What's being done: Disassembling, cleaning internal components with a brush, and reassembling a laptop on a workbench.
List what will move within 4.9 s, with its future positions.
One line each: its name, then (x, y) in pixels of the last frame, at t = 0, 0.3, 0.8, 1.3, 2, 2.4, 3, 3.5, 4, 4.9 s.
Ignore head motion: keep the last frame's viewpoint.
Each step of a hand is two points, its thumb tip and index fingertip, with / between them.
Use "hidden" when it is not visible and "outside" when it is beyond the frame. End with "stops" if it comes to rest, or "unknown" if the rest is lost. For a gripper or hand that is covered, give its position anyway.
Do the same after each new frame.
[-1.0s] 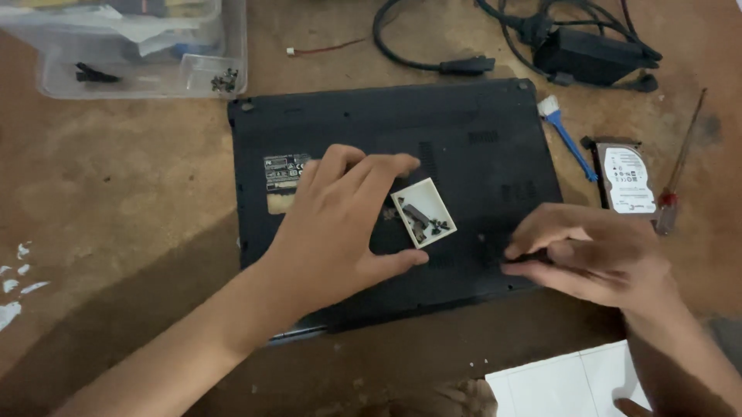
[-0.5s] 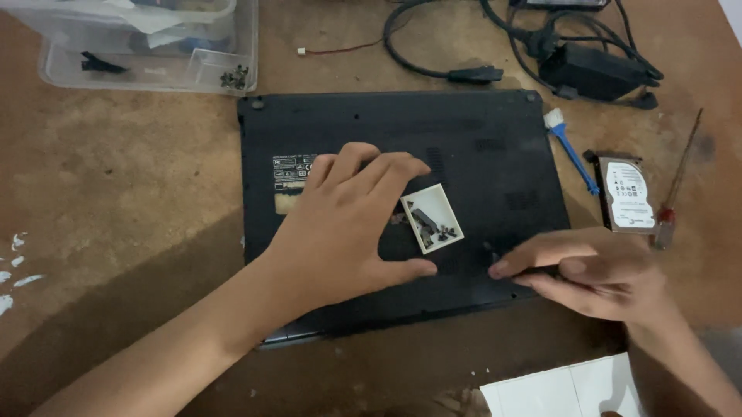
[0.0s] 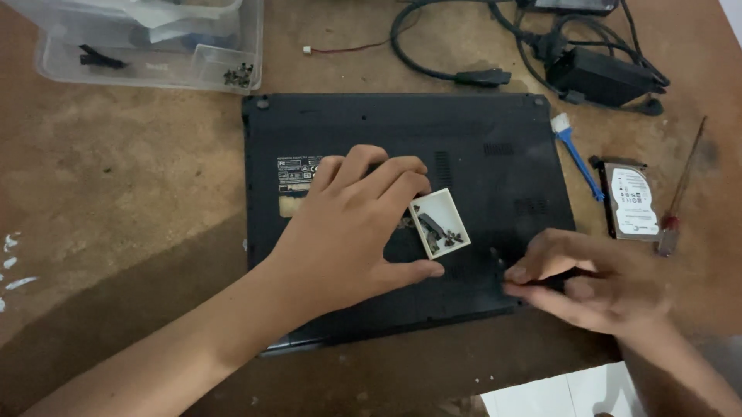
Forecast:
black screwdriver: (540, 281) (543, 275) (548, 280) (546, 280) (543, 282) (542, 283) (546, 281) (544, 280) (561, 261) (547, 277)
right hand: (562, 285)/(525, 276) (554, 278)/(522, 276) (570, 281)/(525, 272) (539, 295)/(545, 271) (563, 279)/(511, 273) (555, 283)/(528, 279) (542, 305)/(564, 275) (532, 297)/(549, 284) (543, 290)/(596, 234) (539, 305)/(565, 272)

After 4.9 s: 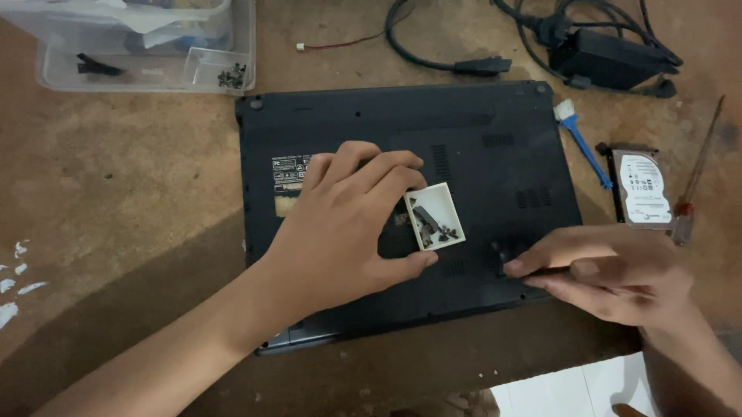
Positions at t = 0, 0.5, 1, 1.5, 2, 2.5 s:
right hand: (541, 299)/(565, 265) (572, 285)/(534, 263) (553, 294)/(568, 272) (542, 297)/(567, 257) (542, 296)/(572, 267) (542, 288)/(573, 277)

